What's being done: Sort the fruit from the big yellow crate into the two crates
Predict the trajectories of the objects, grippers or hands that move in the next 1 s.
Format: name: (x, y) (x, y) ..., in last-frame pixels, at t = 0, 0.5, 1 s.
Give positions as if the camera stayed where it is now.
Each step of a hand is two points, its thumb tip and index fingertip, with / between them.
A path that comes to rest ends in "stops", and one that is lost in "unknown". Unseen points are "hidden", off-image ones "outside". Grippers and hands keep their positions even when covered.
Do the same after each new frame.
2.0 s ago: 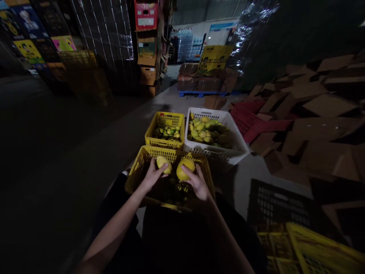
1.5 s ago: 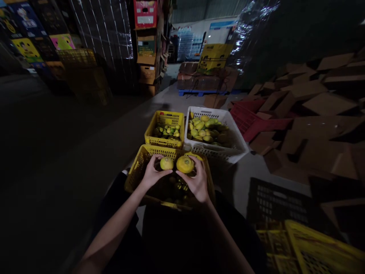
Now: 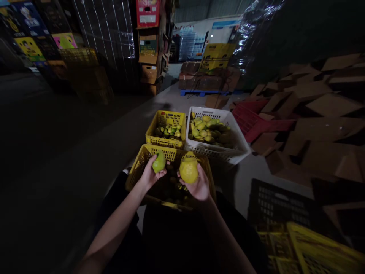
small green-yellow fruit: (159, 163) (162, 166) (161, 184)
large yellow fruit: (189, 169) (187, 172) (187, 188)
left hand: (157, 155)/(164, 159) (158, 157)/(167, 158) (168, 175)/(170, 187)
right hand: (196, 163)/(185, 163) (194, 162)/(183, 163) (193, 173)/(178, 180)

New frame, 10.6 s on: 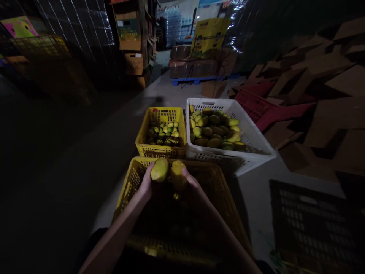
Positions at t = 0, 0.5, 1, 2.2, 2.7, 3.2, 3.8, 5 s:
smooth yellow-green fruit: (160, 170) (157, 165) (162, 166) (161, 170) (159, 172) (157, 169) (157, 165) (146, 172)
orange-yellow fruit: (179, 174) (186, 167) (186, 165) (181, 171) (181, 173) (181, 175) (184, 171) (173, 137)
left hand: (153, 160)/(162, 164) (165, 170)/(153, 157) (170, 175)/(158, 160) (154, 164)/(160, 162) (154, 163)/(162, 161) (151, 162)/(160, 161) (164, 172)/(152, 157) (141, 167)/(145, 162)
right hand: (183, 167)/(173, 170) (183, 175)/(189, 161) (181, 172)/(192, 164) (176, 183)/(183, 174) (187, 166)/(176, 167) (188, 165)/(177, 168) (177, 175)/(188, 167) (178, 145)/(173, 147)

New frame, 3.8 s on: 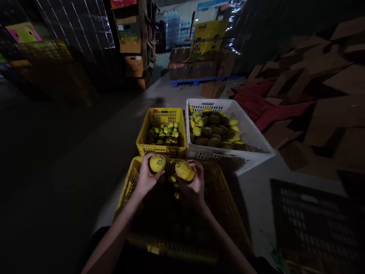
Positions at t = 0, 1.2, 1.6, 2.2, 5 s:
smooth yellow-green fruit: (157, 163) (147, 171) (153, 179) (195, 170) hidden
orange-yellow fruit: (184, 170) (173, 138) (161, 125) stops
left hand: (164, 170)/(153, 156) (141, 166)/(146, 162) (149, 171)/(153, 170) (197, 158)/(202, 163) unknown
right hand: (177, 173)/(187, 165) (177, 144)/(173, 146) (190, 177)/(190, 175) (189, 178)/(190, 178) unknown

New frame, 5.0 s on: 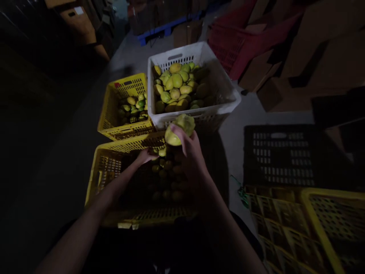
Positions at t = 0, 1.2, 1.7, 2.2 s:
big yellow crate: (143, 181) (143, 181) (150, 178) (150, 178)
small pale yellow fruit: hidden (117, 154) (92, 155) (96, 161)

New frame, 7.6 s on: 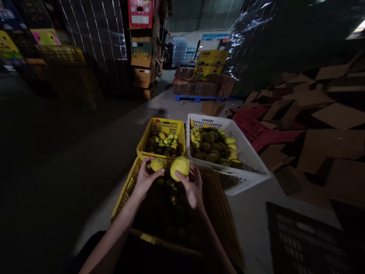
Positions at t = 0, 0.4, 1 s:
large bumpy yellow-green fruit: (180, 168) (177, 166) (186, 172)
left hand: (164, 169)/(155, 160) (153, 161)/(155, 160) (148, 159)/(159, 163)
right hand: (176, 172)/(186, 164) (187, 168)/(182, 164) (193, 166)/(184, 165)

